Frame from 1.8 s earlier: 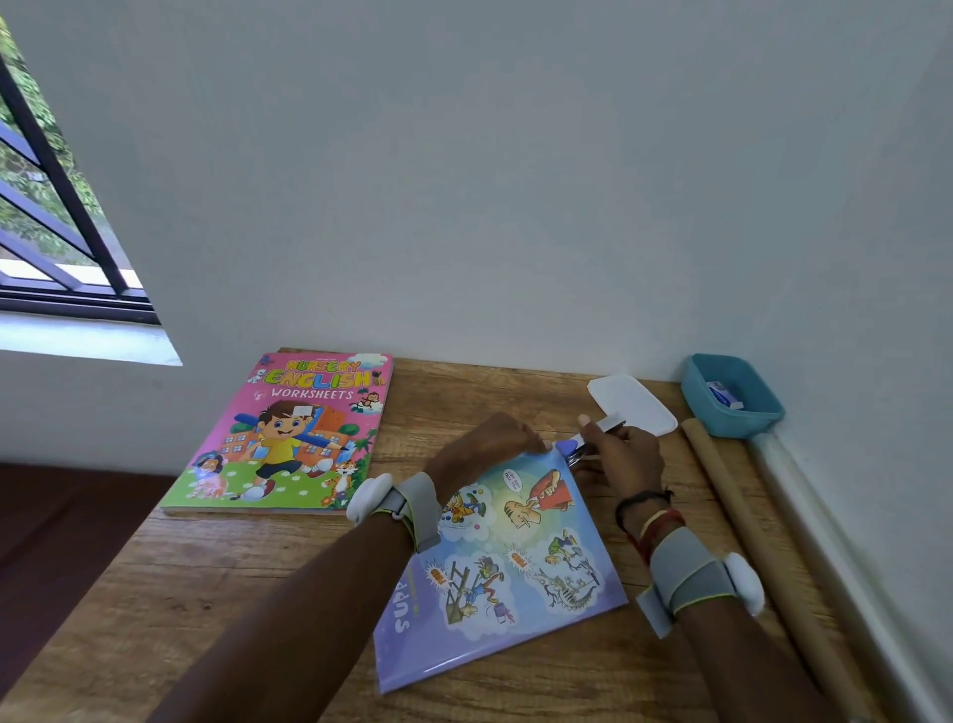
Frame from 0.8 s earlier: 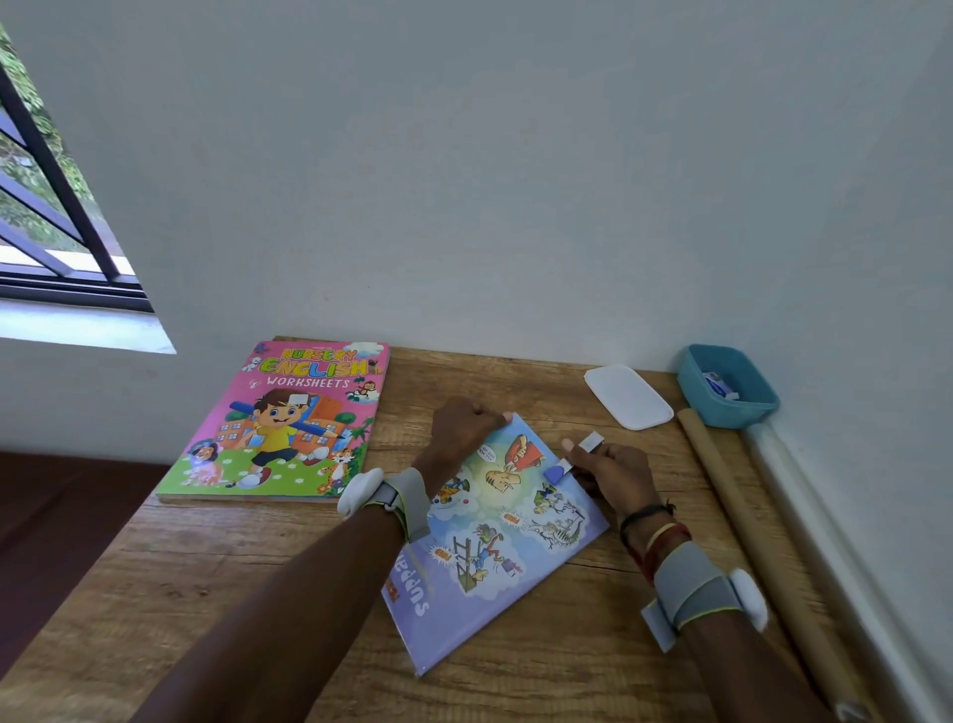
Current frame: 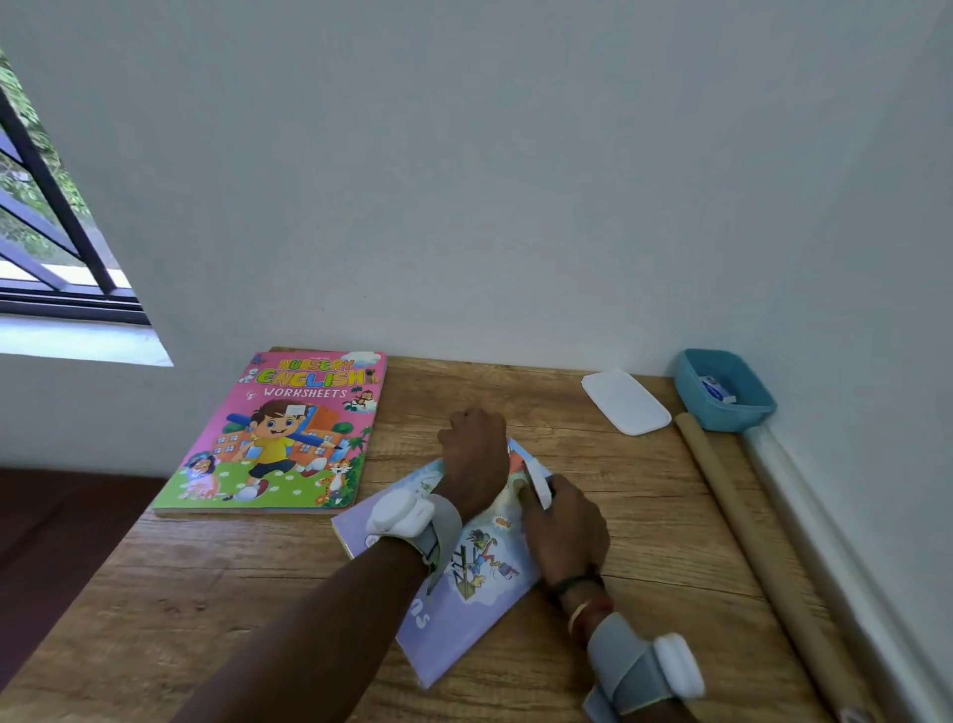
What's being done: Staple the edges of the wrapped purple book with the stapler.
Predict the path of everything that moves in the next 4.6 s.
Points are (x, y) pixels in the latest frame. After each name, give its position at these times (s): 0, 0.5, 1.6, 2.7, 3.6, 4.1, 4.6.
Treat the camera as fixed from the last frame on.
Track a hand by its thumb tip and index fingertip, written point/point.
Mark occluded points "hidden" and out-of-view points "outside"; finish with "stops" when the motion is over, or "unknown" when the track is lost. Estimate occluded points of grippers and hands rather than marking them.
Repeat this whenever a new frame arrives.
purple book: (447, 564) (443, 545) (518, 578) (519, 569) (508, 574) (504, 587) (503, 587)
white and blue stapler: (538, 484) (502, 452) (599, 473) (483, 411) (448, 443) (434, 460) (422, 473)
left hand: (499, 436)/(489, 431) (478, 388)/(438, 405) (496, 474)/(468, 472) (453, 450)/(453, 464) (399, 413)/(427, 447) (387, 408)/(426, 445) (371, 421)/(404, 441)
right hand: (525, 476)/(533, 488) (454, 443)/(467, 460) (577, 464)/(590, 494) (465, 394)/(482, 420) (429, 438)/(443, 446) (422, 470)/(430, 469) (409, 484)/(420, 474)

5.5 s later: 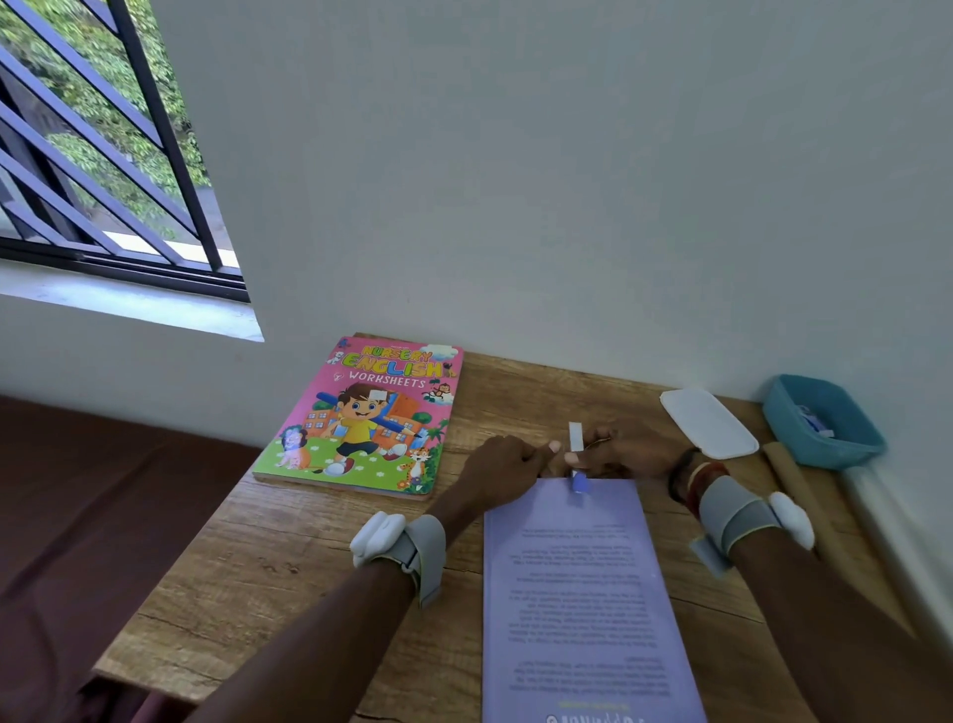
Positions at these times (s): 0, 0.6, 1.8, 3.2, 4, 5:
purple book: (578, 593) (581, 592) (575, 568) (563, 542) (566, 516) (583, 538)
white and blue stapler: (578, 456) (638, 437) (598, 457) (680, 481) (688, 526) (720, 494)
left hand: (556, 441)/(529, 483) (568, 458)/(556, 472) (547, 450)/(546, 458) (525, 442)/(515, 453) (515, 429)/(506, 445) (505, 467)/(506, 457)
right hand: (567, 465)/(576, 463) (627, 431)/(632, 439) (589, 460)/(596, 469) (670, 468)/(672, 479) (676, 521)/(677, 531) (686, 507)/(717, 514)

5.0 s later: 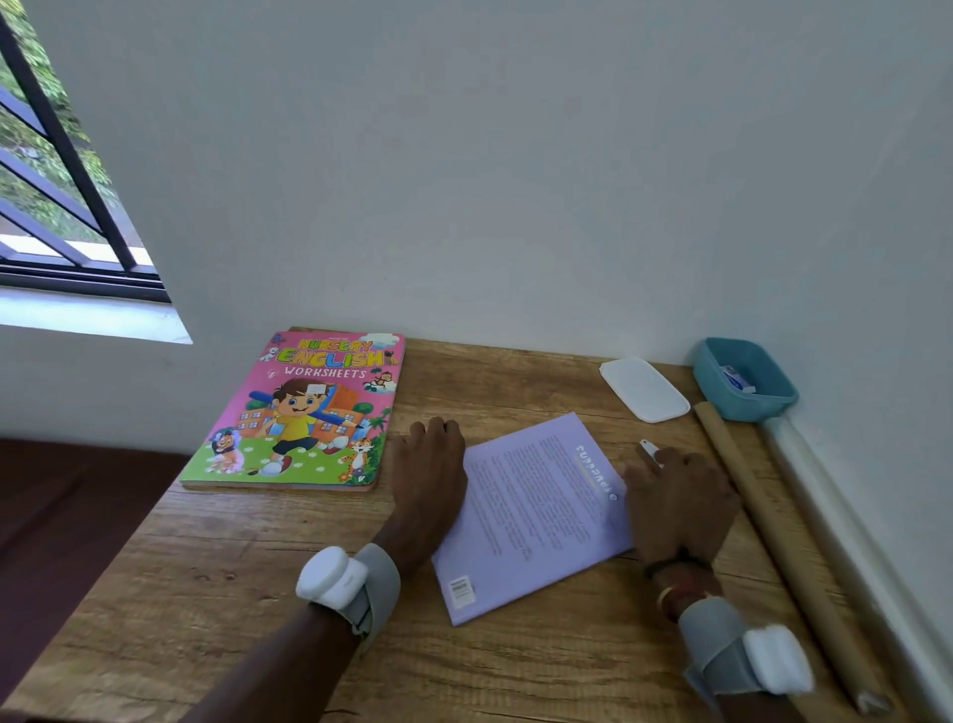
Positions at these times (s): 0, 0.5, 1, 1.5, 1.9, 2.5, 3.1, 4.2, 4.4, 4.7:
purple book: (529, 510) (530, 523) (533, 408) (514, 495) (482, 465) (473, 449) (420, 408) hidden hidden hidden
white and blue stapler: (654, 455) (673, 473) stops
pink worksheets book: (304, 405) (304, 405) (304, 405) (304, 405) (304, 405) (303, 459) (291, 380) (324, 398) (334, 399) (338, 402)
left hand: (448, 449)/(449, 439) (482, 455)/(447, 479) (563, 441)/(540, 430) (449, 452)/(424, 435) (365, 475)/(353, 471) (291, 428)/(245, 439) (216, 335)/(233, 358) (328, 389)/(276, 372) (337, 392)/(282, 350) (336, 387)/(283, 373)
right hand: (621, 470)/(650, 473) (523, 482)/(551, 483) (522, 389)/(526, 414) (553, 475)/(573, 466) (519, 454)/(536, 435) (507, 438)/(532, 426) (441, 400)/(438, 404) (342, 412)/(376, 388) (332, 436)/(385, 396) (358, 425)/(393, 392)

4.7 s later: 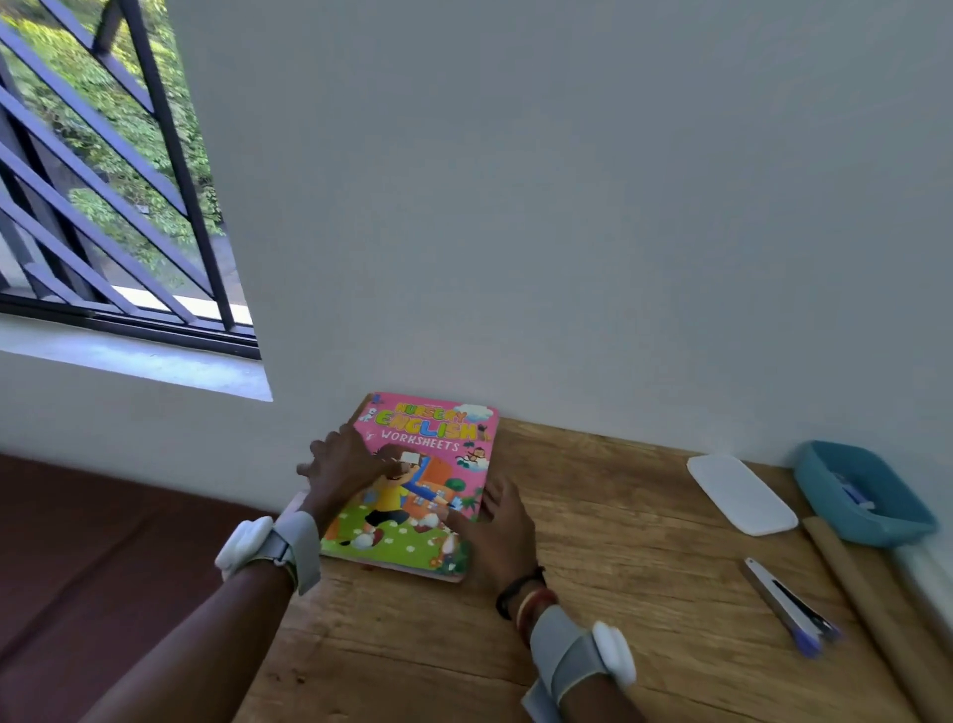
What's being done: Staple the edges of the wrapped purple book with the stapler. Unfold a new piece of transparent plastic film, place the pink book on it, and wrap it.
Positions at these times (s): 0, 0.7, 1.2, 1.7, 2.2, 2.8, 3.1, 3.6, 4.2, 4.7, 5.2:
white and blue stapler: (791, 608) (784, 594) (781, 535) stops
pink worksheets book: (410, 480) (394, 474) (394, 474) (394, 474) (394, 474) (394, 474) (394, 474) (394, 474) (402, 475) (392, 441) (608, 635)
roll of transparent film: (928, 584) (928, 584) outside outside (699, 674) (609, 676) (594, 676) (556, 671) (478, 669) (484, 662) (536, 663)
transparent plastic sheet: hidden hidden hidden hidden (718, 642) (688, 694) (709, 703) (699, 702) (687, 709) stops
left hand: (412, 466)/(358, 445) (774, 594)/(772, 586) (855, 601)/(802, 552) (912, 616)/(892, 615) (641, 547)/(603, 542) (635, 604)/(615, 592) (578, 578)/(570, 545) (571, 570)/(531, 531) (403, 507)/(325, 491) (350, 414)/(312, 414) (541, 602)/(521, 592)
right hand: (437, 515)/(473, 480) (778, 623)/(802, 620) outside outside (600, 637)/(644, 632) (672, 625)/(692, 598) (750, 642)/(771, 620) (780, 645)/(815, 629) (451, 575)/(465, 540) (459, 563)/(475, 544) (703, 635)/(667, 634)

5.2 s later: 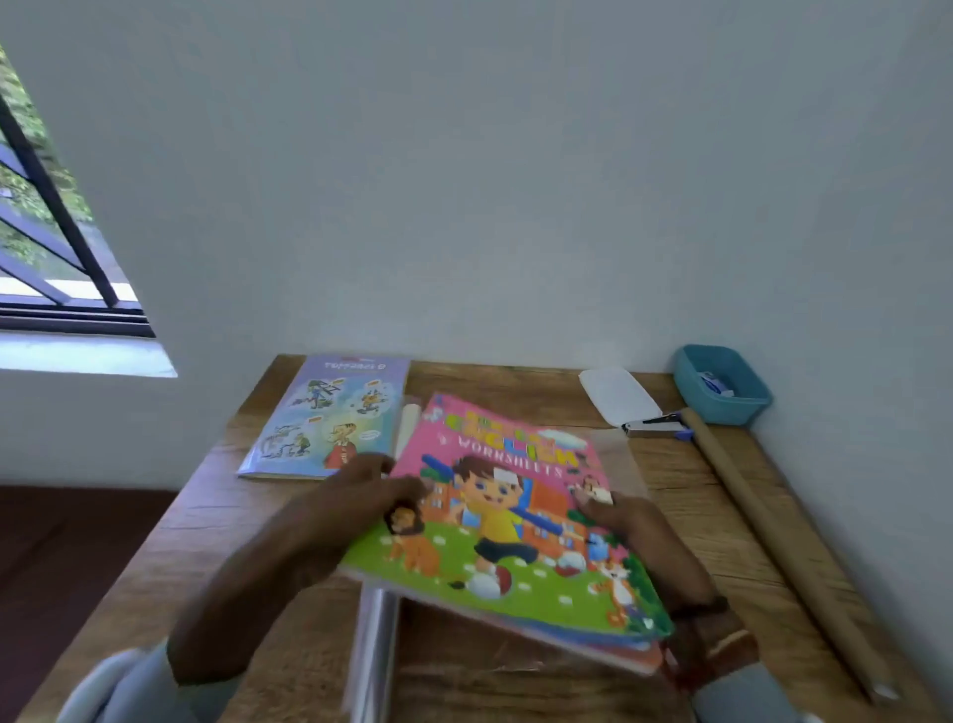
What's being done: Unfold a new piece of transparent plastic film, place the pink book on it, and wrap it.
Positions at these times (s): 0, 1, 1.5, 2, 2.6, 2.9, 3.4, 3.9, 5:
pink worksheets book: (506, 522) (519, 553) (523, 532) (520, 526) (520, 520) (523, 517) (524, 517) (548, 508) (567, 500)
transparent plastic sheet: (521, 559) (521, 559) (521, 559) (544, 528) (542, 522) (545, 519) (548, 516) (574, 508) (598, 507)
left hand: (431, 495)/(419, 493) (546, 466)/(524, 435) (552, 458)/(526, 418) (548, 459)/(520, 415) (548, 451)/(522, 411) (551, 445)/(523, 412) (549, 447)/(523, 410) (573, 442)/(538, 409) (628, 607)/(626, 546)
right hand: (572, 500)/(549, 509) (588, 522)/(582, 493) (587, 494)/(588, 468) (622, 532)/(628, 499) (636, 534)/(650, 497) (628, 516)/(639, 519) (661, 512)/(661, 518) (682, 511)/(684, 518) (706, 566)/(698, 563)

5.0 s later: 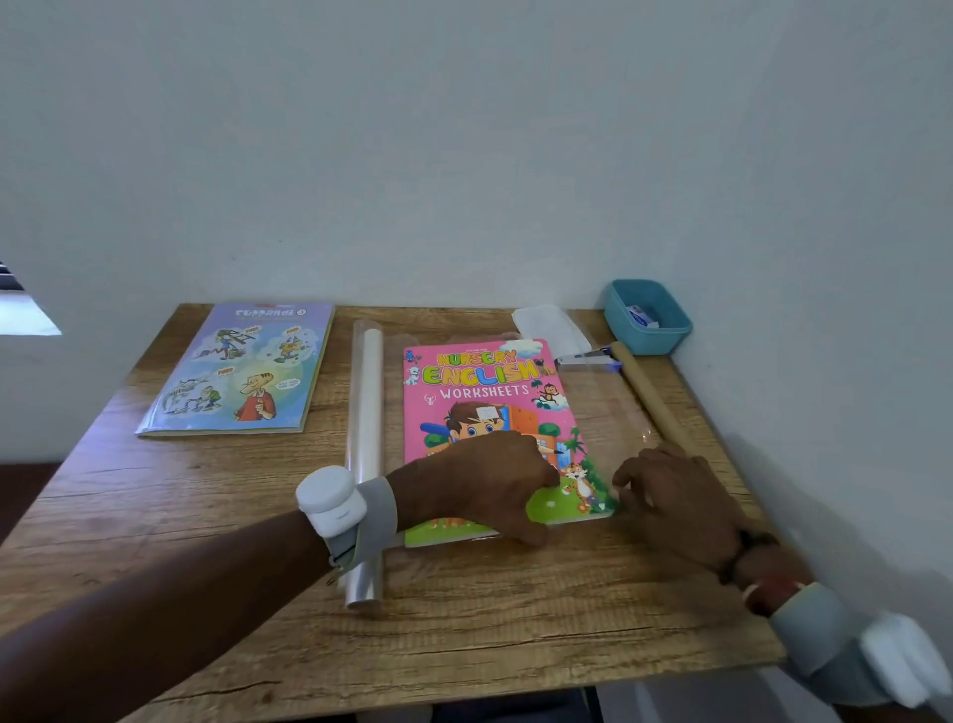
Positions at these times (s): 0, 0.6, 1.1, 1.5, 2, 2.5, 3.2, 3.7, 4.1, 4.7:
pink worksheets book: (494, 435) (496, 434) (498, 435) (496, 433) (449, 456) stops
roll of transparent film: (366, 453) (366, 453) (366, 453) (368, 454) (275, 475) (233, 484) (324, 440) (488, 438) (537, 453) (682, 442)
transparent plastic sheet: (518, 438) (516, 442) (513, 437) (513, 437) (445, 456) (414, 462) (416, 462) (435, 458) (455, 464) (476, 461)
left hand: (548, 528)/(549, 474) (557, 512)/(573, 465) (557, 512)/(546, 483) (407, 437)/(340, 423) (309, 447)/(278, 463) (273, 454)/(242, 470) (359, 402)/(359, 408) (454, 409)/(459, 434) (494, 443)/(491, 441) (522, 456)/(540, 420)
right hand: (620, 485)/(615, 483) (625, 540)/(611, 527) (621, 526)/(655, 541) (485, 488)/(502, 471) (343, 506)/(356, 492) (353, 517)/(359, 493) (379, 394)/(351, 434) (448, 451)/(457, 445) (505, 407)/(497, 427) (659, 413)/(675, 418)

